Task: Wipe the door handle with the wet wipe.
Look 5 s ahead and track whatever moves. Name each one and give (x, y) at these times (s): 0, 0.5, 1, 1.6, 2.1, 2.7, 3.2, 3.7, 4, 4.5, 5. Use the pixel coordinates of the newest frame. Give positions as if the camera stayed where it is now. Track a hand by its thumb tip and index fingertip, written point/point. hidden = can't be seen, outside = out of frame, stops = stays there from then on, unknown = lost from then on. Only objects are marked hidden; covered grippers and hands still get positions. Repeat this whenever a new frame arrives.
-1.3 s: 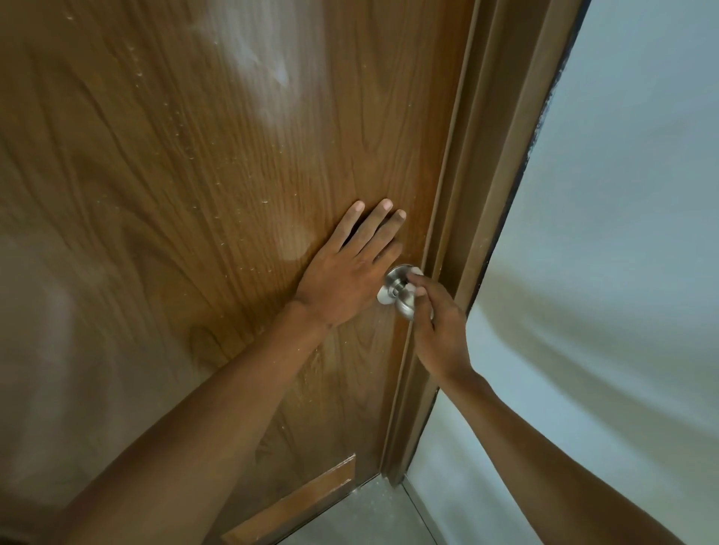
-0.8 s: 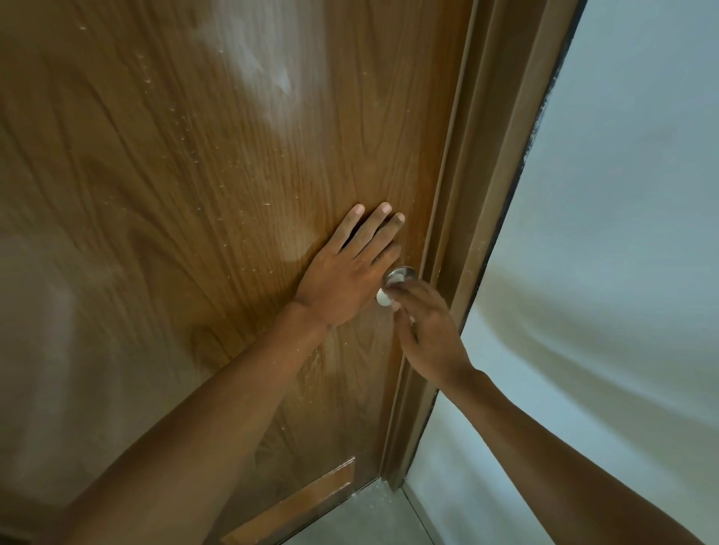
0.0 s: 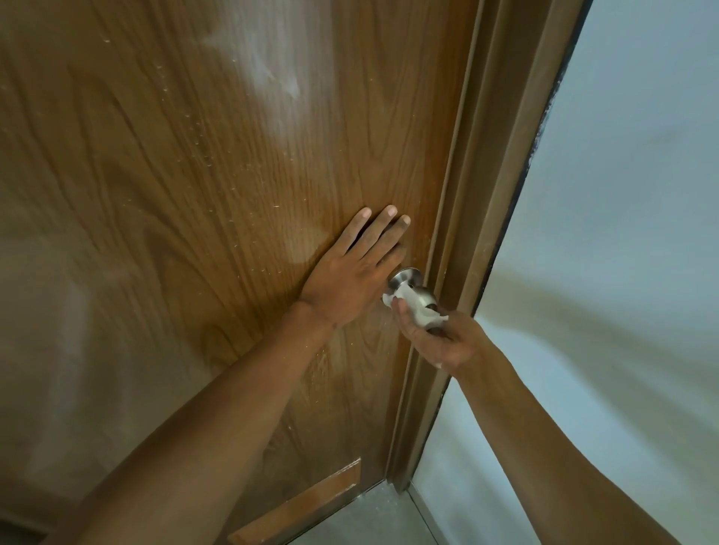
white wet wipe: (418, 309) (415, 322) (424, 315) (425, 316) (425, 311) (397, 317) (411, 294) (425, 307) (422, 319) (425, 287) (416, 304)
right hand: (426, 298)/(405, 302) (425, 320)/(426, 308) (426, 308)/(428, 299) (423, 311)/(423, 305) (430, 297)/(428, 297) (393, 319)/(390, 298) (397, 292)/(415, 276) (428, 289)/(409, 292) (430, 289)/(399, 290) (407, 280)/(414, 290) (402, 306)/(423, 284)

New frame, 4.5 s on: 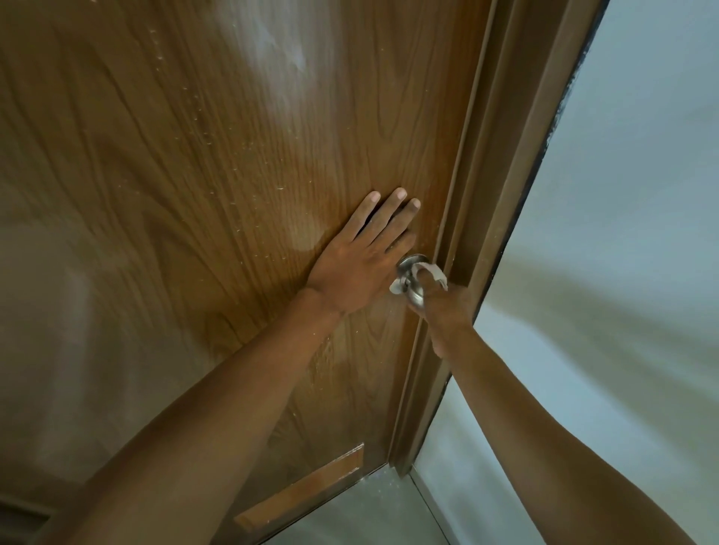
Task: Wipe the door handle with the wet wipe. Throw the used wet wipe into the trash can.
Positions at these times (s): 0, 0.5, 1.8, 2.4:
white wet wipe: (433, 274) (424, 291) (412, 301) (337, 367)
left hand: (396, 250)/(404, 224) (397, 252)/(402, 227) (395, 273)/(403, 254) (327, 362)/(322, 349)
right hand: (414, 267)/(421, 278) (409, 294)/(431, 271) (401, 290)/(415, 273) (348, 372)/(333, 362)

